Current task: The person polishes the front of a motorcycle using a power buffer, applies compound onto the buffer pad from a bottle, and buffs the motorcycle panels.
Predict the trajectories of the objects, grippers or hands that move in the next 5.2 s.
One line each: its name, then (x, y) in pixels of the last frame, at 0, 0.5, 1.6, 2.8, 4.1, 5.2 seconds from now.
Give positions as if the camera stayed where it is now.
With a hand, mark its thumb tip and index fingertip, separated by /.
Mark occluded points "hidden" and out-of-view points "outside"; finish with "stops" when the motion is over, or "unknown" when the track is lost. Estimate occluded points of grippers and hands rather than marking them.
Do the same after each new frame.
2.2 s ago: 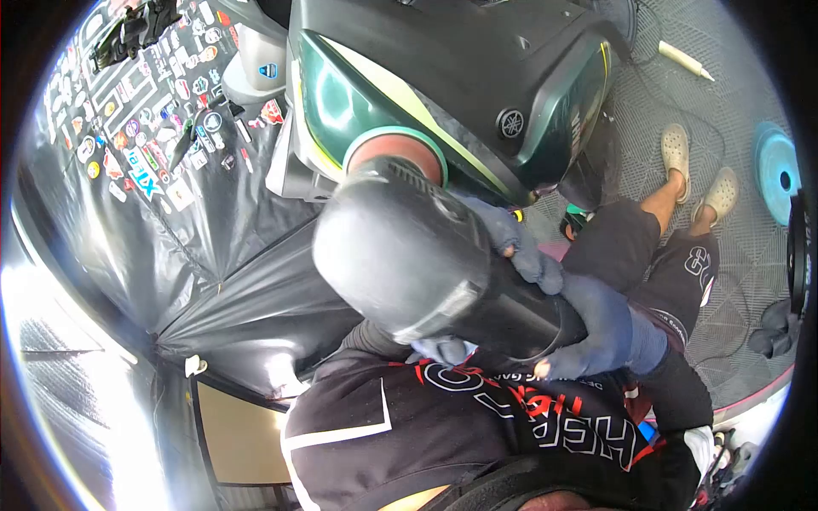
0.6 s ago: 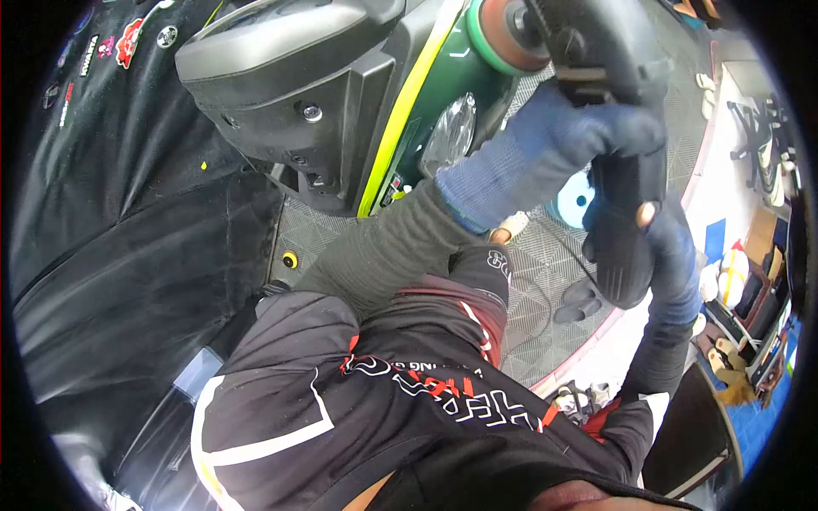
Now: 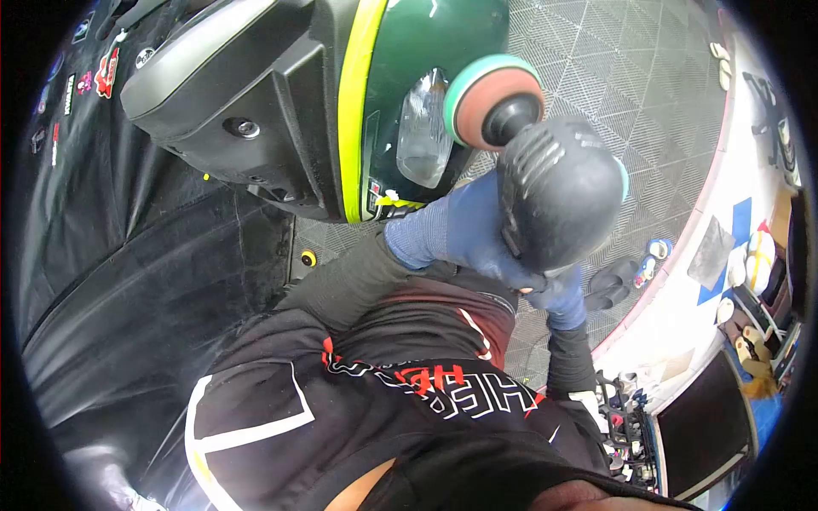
black power buffer with green and orange pad: (552, 185) (545, 202) outside outside outside (541, 215)
left hand: (531, 284)/(560, 215) (521, 288)/(556, 218) (721, 54)/(693, 10) unknown
right hand: (512, 273)/(539, 205) (507, 275)/(518, 225) (733, 171)/(696, 131) (734, 52)/(697, 42) unknown

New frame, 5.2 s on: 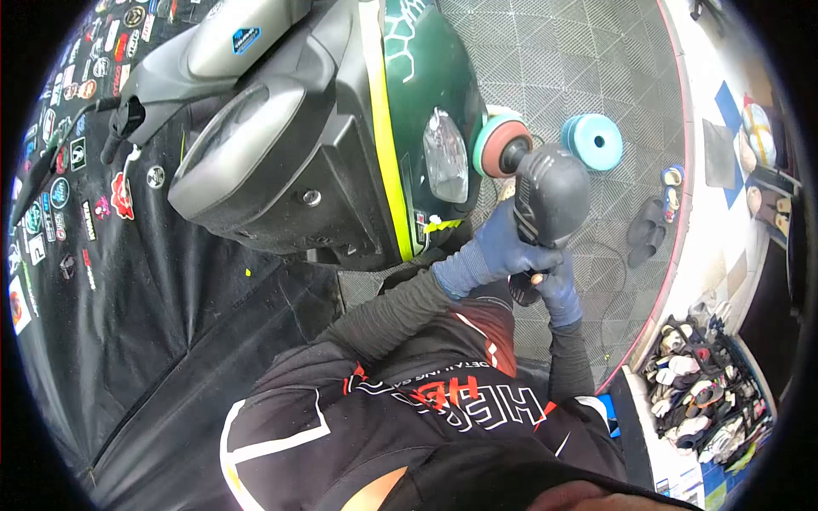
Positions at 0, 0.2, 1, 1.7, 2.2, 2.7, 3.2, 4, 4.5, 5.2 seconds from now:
black power buffer with green and orange pad: (547, 194) (554, 141) (520, 89) (459, 267) (455, 259) (460, 240) (497, 274) (480, 274) (469, 275) (460, 273)
left hand: (556, 260)/(558, 208) (584, 216)/(579, 172) (571, 166)/(577, 84) (418, 334)/(483, 283) (422, 334)/(450, 295) (415, 320)/(454, 277) (445, 338)/(471, 271) (443, 340)/(458, 264) (426, 343)/(448, 280) (414, 337)/(443, 278)
right hand: (533, 271)/(531, 235) (560, 244)/(547, 203) (595, 244)/(592, 182) (423, 340)/(485, 301) (422, 324)/(466, 302) (412, 315)/(457, 290) (451, 321)/(474, 298) (443, 317)/(460, 298) (422, 331)/(448, 320) (413, 331)/(443, 318)

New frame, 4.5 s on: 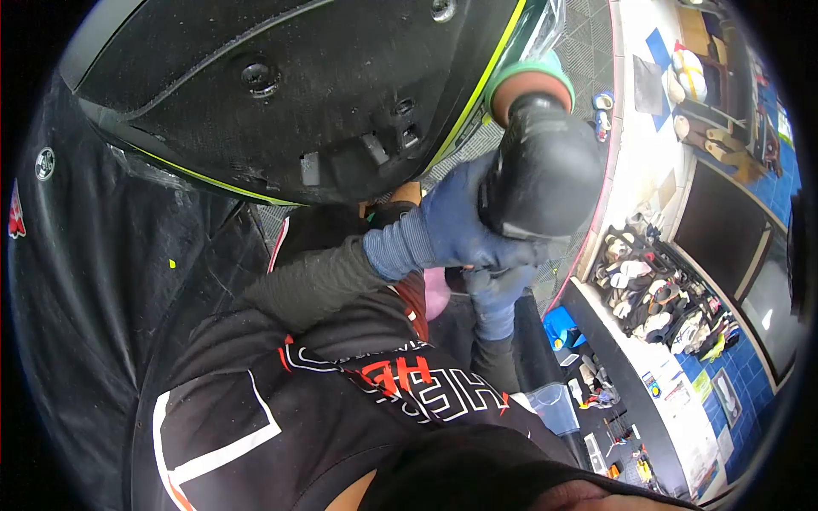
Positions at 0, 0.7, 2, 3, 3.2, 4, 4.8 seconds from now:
black power buffer with green and orange pad: (541, 172) (533, 171) (543, 172) (594, 120) (609, 100) (583, 127) (583, 136)
left hand: (534, 259)/(544, 175) (529, 253)/(535, 173) (538, 253)/(541, 156) (595, 218)/(611, 149) (629, 195)/(630, 126) (593, 222)/(587, 132) (597, 227)/(603, 163)
right hand: (461, 259)/(491, 238) (459, 261)/(486, 237) (473, 259)/(485, 248) (500, 221)/(538, 185) (520, 205)/(559, 176) (501, 226)/(525, 199) (502, 241)/(526, 205)

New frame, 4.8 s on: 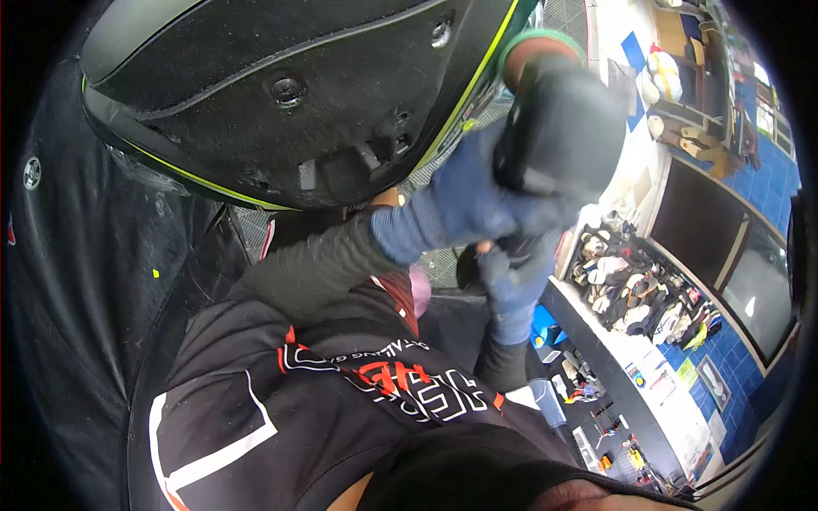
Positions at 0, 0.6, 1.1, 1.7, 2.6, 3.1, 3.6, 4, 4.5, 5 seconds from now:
black power buffer with green and orange pad: (557, 141) (594, 101) (543, 148) (514, 170) (531, 151) (505, 128) (481, 160) (528, 126) (582, 91) (566, 121)
left hand: (572, 221)/(575, 164) (614, 175)/(608, 126) (550, 228)/(552, 156) (520, 242)/(516, 169) (529, 242)/(546, 164) (506, 209)/(513, 147) (482, 229)/(488, 155) (542, 197)/(547, 152) (594, 146)/(577, 113) (594, 196)/(592, 151)
right hand: (485, 238)/(505, 205) (511, 207)/(536, 173) (476, 240)/(499, 210) (447, 259)/(474, 235) (451, 239)/(491, 199) (454, 225)/(500, 187) (443, 251)/(486, 212) (461, 232)/(506, 188) (488, 206)/(520, 172) (491, 231)/(515, 185)

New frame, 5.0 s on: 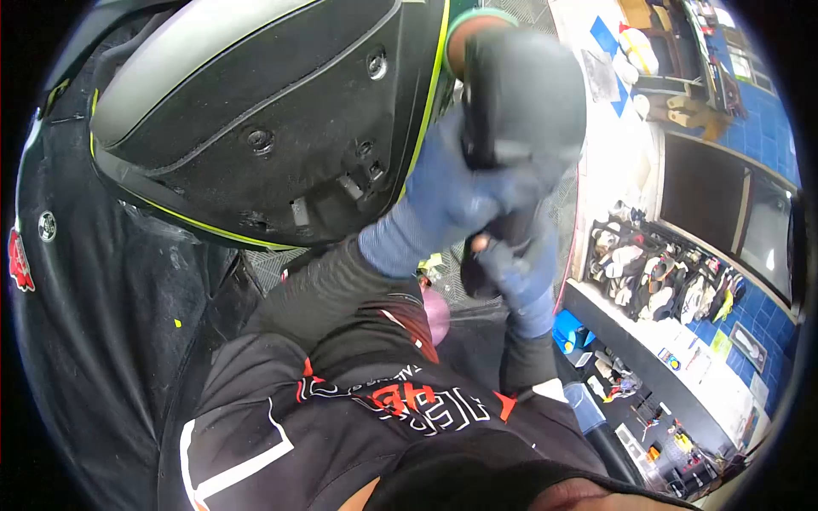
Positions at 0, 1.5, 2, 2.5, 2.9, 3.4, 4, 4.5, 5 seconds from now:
black power buffer with green and orange pad: (521, 115) (509, 239) (476, 196) (430, 197) (451, 204) (406, 206) (419, 214) (453, 211) (467, 191)
left hand: (555, 176)/(550, 136) (523, 287)/(518, 245) (509, 241)/(498, 200) (477, 257)/(464, 214) (465, 265)/(452, 221) (448, 262)/(426, 217) (469, 277)/(452, 222) (498, 236)/(475, 211) (511, 236)/(489, 187)
right hand: (476, 235)/(494, 189) (499, 318)/(471, 278) (506, 266)/(465, 233) (514, 252)/(464, 211) (519, 245)/(473, 217) (493, 259)/(439, 238) (501, 258)/(450, 219) (512, 252)/(463, 212) (510, 251)/(460, 228)

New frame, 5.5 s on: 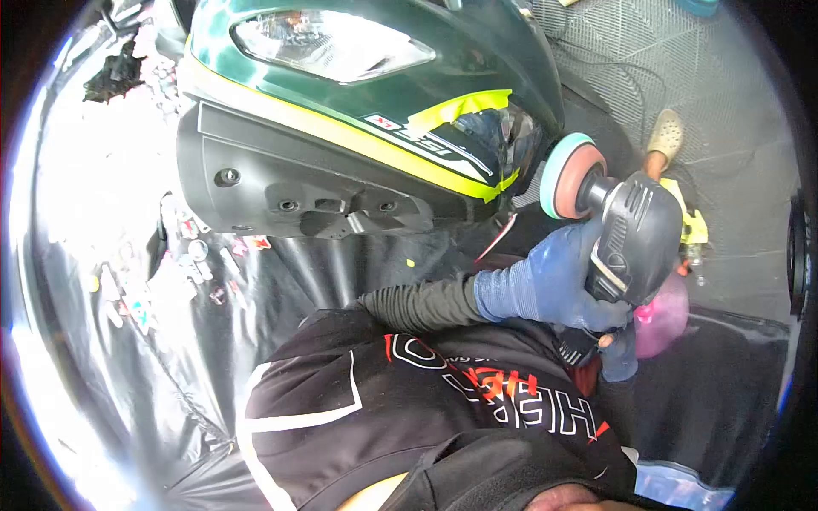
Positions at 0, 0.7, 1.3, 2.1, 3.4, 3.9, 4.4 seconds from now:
black power buffer with green and orange pad: (626, 239) (620, 256) (629, 209) (602, 142) outside (601, 39) outside
left hand: (616, 308)/(634, 247) (610, 333)/(636, 302) (642, 296)/(666, 245) (620, 265)/(650, 183) (652, 111)/outside (670, 134)/outside (627, 10)/outside
right hand: (598, 333)/(610, 280) (600, 299)/(621, 265) (661, 224)/(676, 190) (631, 232)/(630, 163) (619, 112)/(589, 44) (641, 163)/(647, 84) outside

